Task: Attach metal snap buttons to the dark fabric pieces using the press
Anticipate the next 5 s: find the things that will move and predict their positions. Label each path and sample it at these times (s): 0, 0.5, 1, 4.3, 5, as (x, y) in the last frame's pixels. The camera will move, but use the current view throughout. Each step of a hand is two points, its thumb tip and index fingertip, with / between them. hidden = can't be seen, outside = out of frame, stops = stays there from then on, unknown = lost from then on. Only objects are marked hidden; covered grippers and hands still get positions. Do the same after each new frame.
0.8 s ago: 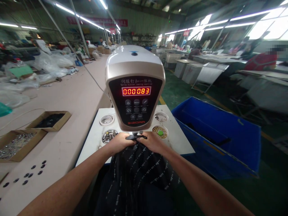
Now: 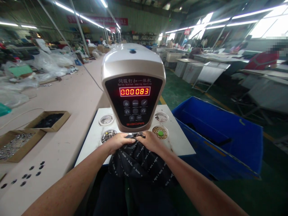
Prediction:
left hand: (136, 141)/(136, 142) (133, 141)/(129, 139) (133, 140)/(130, 139) unknown

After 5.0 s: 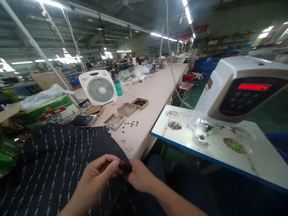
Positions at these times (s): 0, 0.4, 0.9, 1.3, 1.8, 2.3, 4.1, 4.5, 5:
dark printed fabric piece: (63, 168) (133, 192) (142, 183) (150, 183) (168, 193) (176, 197) hidden hidden hidden
left hand: (119, 163)/(121, 166) (138, 154)/(146, 142) (150, 140)/(151, 144) (151, 155)/(151, 150) (156, 159)/(161, 155) (162, 156)/(159, 162) (164, 179)/(163, 178) unknown
right hand: (121, 174)/(114, 174) (149, 157)/(145, 160) (157, 151)/(154, 147) (165, 149)/(160, 148) (165, 156)/(161, 154) (170, 164)/(172, 165) (139, 125)/(139, 127) (136, 125)/(136, 126) (137, 126)/(135, 127)

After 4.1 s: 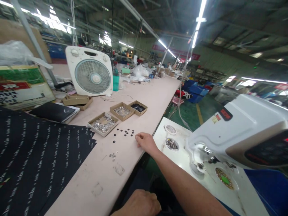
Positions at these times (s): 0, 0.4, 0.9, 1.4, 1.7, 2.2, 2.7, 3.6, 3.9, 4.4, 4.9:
small metal snap button: hidden (133, 135) (131, 136) (133, 136) (133, 138) (135, 142) outside outside outside outside hidden
right hand: (136, 137)/(135, 139) (132, 135)/(131, 136) (132, 137)/(129, 136) (133, 138)/(132, 137) (135, 139)/(131, 140) (136, 144)/(135, 146) outside outside outside outside outside

